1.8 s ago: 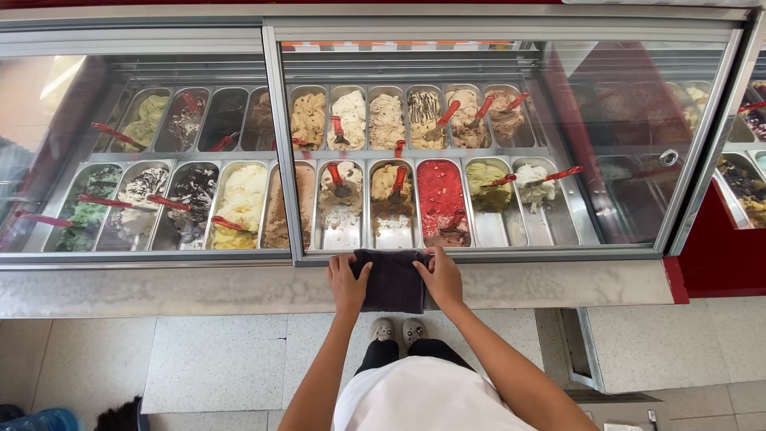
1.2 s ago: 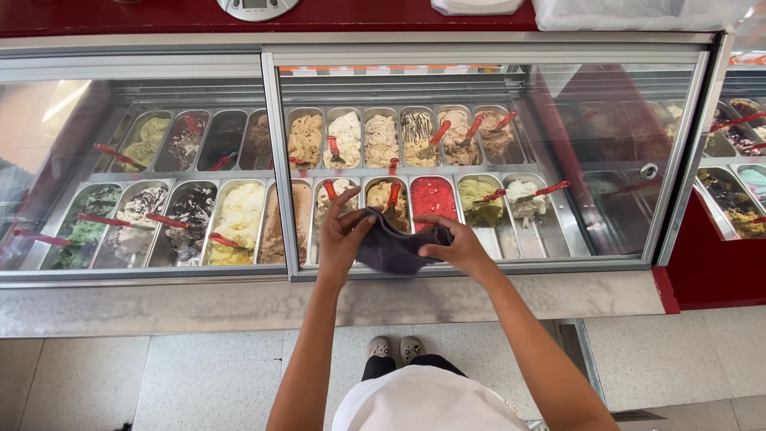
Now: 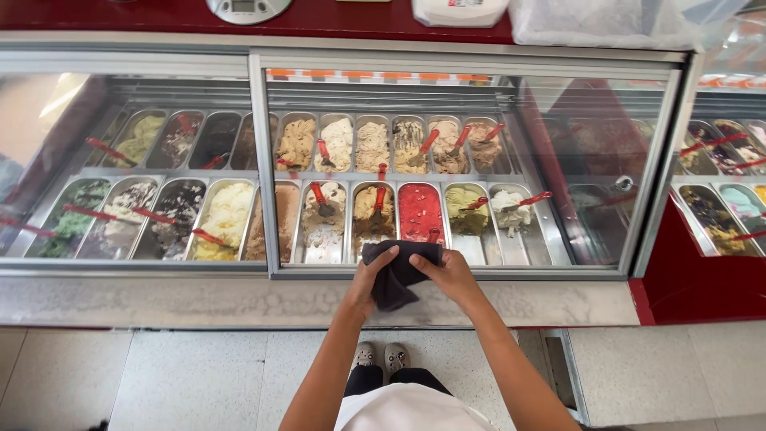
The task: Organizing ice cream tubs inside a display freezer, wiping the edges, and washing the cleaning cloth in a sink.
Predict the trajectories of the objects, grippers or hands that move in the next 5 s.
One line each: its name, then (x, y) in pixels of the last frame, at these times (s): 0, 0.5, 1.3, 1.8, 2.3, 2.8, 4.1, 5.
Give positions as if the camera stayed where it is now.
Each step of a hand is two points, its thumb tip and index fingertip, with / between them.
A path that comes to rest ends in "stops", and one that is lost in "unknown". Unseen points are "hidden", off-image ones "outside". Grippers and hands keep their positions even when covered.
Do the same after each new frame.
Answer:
dark gray cleaning cloth: (397, 271) (413, 273) (198, 303) (97, 256) (7, 229) outside (50, 263) (47, 241)
sliding glass freezer door: (108, 168) (108, 168) (108, 168) (108, 168) (108, 168) (108, 168) (194, 147) (393, 151)
left hand: (398, 250)/(397, 246) (378, 264)/(381, 264) (140, 306)/(172, 315) (54, 273)/(54, 289) outside outside (88, 272)/(80, 248) (2, 181)/outside
right hand: (415, 259)/(414, 263) (415, 259)/(435, 278) (235, 271)/(241, 259) (153, 255)/(140, 228) (51, 210)/(78, 208) outside (41, 175)/(28, 154) (270, 162)/(271, 165)

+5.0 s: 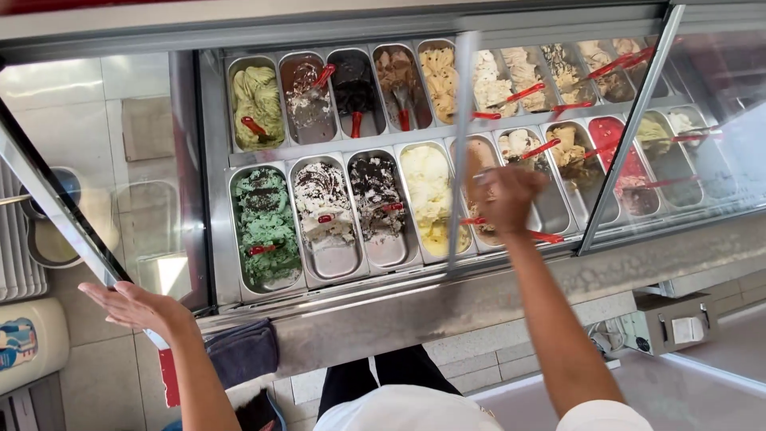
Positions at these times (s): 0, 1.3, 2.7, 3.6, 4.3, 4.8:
sliding glass freezer door: (622, 134) (727, 120) (698, 82) stops
tub of white chocolate-drizzled ice cream: (326, 219) (326, 219) (326, 219) (300, 197) (300, 204) (306, 192)
left hand: (115, 288)/(83, 287) (381, 251)/(387, 245) (443, 190)/(430, 197) (334, 241)/(319, 241) (336, 242)/(335, 241) (300, 235)/(306, 224)
right hand: (485, 178)/(484, 182) (555, 190)/(568, 195) (487, 204)/(485, 204) (407, 252)/(404, 252) (348, 269)/(352, 255) (341, 244)/(337, 236)

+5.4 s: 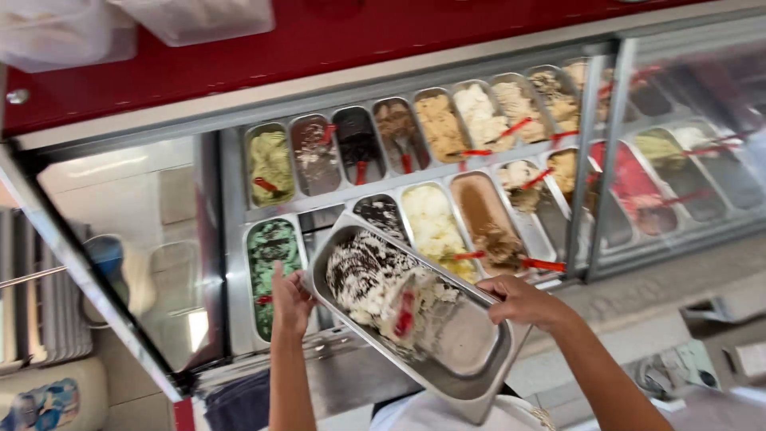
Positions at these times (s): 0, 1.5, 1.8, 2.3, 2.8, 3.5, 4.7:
tub of white chocolate-drizzled ice cream: (413, 311) (582, 325) (578, 327) (579, 314) (589, 307) (602, 313) (608, 309)
tub of dark cookie-crumb ice cream: (381, 219) (368, 238) (386, 224) stops
tub of pale yellow ice cream: (438, 231) (438, 231) (456, 212) (441, 220) (461, 211) stops
tub of cocoa-dusted chocolate ice cream: (488, 224) (488, 224) (488, 224) (488, 224) (507, 200) (491, 194) (404, 202)
left hand: (274, 264)/(315, 273) (330, 229)/(331, 236) (435, 202)/(417, 205) (413, 220)/(414, 241) (488, 205)/(465, 216) (458, 193)/(452, 205) (366, 206)/(361, 205)
right hand: (495, 320)/(478, 314) (643, 295)/(651, 266) (640, 298)/(647, 267) (636, 292)/(644, 263) (653, 289)/(658, 279) (670, 302)/(675, 293) (659, 285)/(671, 279)

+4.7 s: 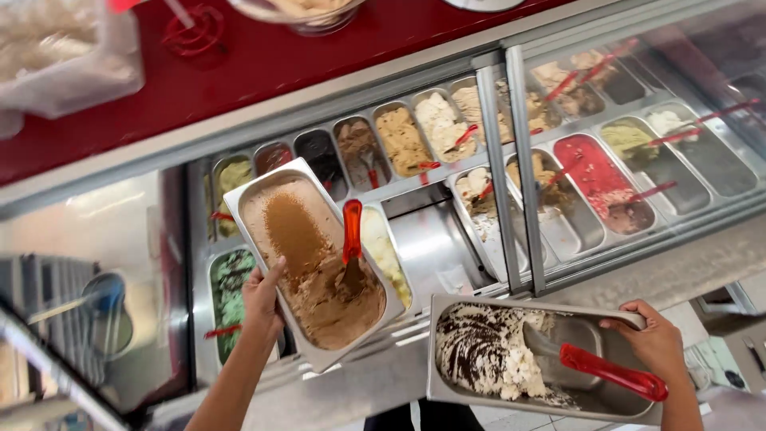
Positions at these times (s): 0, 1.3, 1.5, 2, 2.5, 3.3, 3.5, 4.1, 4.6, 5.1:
tub of white chocolate-drizzled ice cream: (541, 357) (570, 344) (564, 349) (546, 381) (546, 381) (514, 372) (496, 370) (508, 370) (518, 363) (546, 366)
tub of dark cookie-crumb ice cream: (318, 274) (318, 274) (318, 274) (318, 274) (318, 274) (318, 274) (348, 265) (393, 265) (420, 248) (406, 240)
tub of pale yellow ice cream: (383, 254) (383, 254) (383, 254) (383, 254) (413, 268) (478, 232) stops
tub of cocoa-dusted chocolate ice cream: (311, 261) (312, 420) (303, 420) (300, 427) stops
left hand: (279, 265)/(278, 263) outside outside outside outside outside outside/(463, 430) outside outside/(462, 428) outside/(482, 415)
right hand: (604, 324)/(618, 316) (626, 297)/(644, 284) (619, 300)/(637, 292) (620, 302)/(603, 292) (434, 246)/(429, 264) (402, 222)/(400, 224) (363, 267)/(371, 271) (421, 264)/(422, 259) (450, 260)/(455, 260) (478, 268)/(495, 283)

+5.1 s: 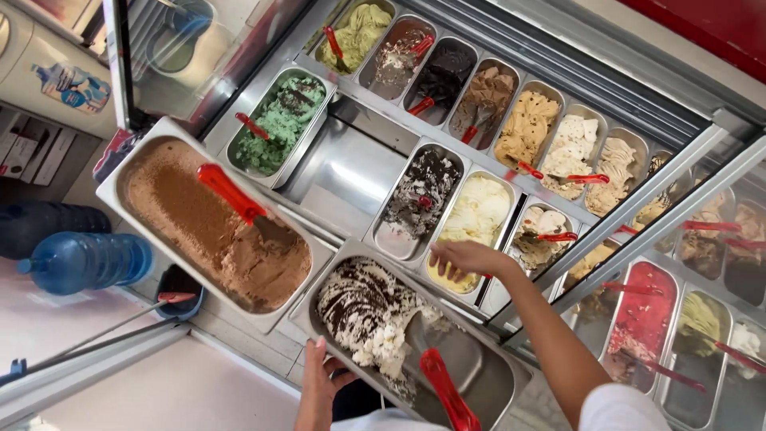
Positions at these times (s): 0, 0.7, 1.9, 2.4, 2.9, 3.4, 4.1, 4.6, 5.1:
tub of white chocolate-drizzled ice cream: (407, 341) (479, 311) (306, 134) (304, 143) (306, 148) (288, 129) stops
tub of dark cookie-crumb ice cream: (418, 202) (418, 202) (418, 202) (418, 202) (418, 202) (393, 190) (374, 185) (344, 168) (333, 155)
tub of pale yellow ice cream: (469, 230) (469, 230) (469, 230) (469, 230) (469, 230) (469, 230) (469, 230) (469, 230) (428, 213)
left hand: (320, 342)/(336, 336) (386, 290)/(397, 265) (180, 282)/(197, 281) unknown
right hand: (434, 245)/(436, 268) (533, 291)/(537, 296) (336, 141)/(341, 148) (316, 163)/(335, 172) (322, 193)/(319, 185) (401, 231)/(405, 223) (388, 217)/(403, 204) (361, 197)/(368, 189) (458, 222)/(469, 219)

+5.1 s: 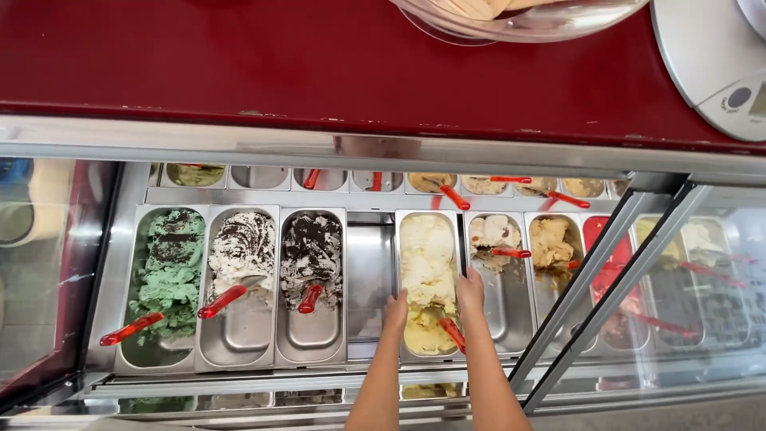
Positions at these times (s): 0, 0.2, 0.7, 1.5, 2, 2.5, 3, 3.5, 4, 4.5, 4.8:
sliding glass freezer door: (682, 299) (682, 299) (682, 299) (589, 246) (555, 230) (380, 196) (239, 176) (183, 191) (214, 209) stops
tub of pale yellow ice cream: (429, 284) (430, 287) (393, 294) (349, 250) stops
tub of cocoa-dusted chocolate ice cream: outside outside outside outside outside (125, 418) (107, 426) (136, 411) (141, 415) (173, 339) (264, 314)
left hand: (408, 284)/(398, 293) (413, 290)/(398, 299) (384, 310)/(374, 313) outside outside outside outside outside outside/(40, 424) outside outside
right hand: (460, 274)/(467, 263) (462, 269)/(463, 275) (419, 267)/(420, 281) (486, 342)/(499, 315) (468, 278)/(472, 261) (216, 284)/(199, 227) (26, 291)/outside outside outside/(279, 381) (231, 391)/(252, 374) (359, 362)/(353, 326)

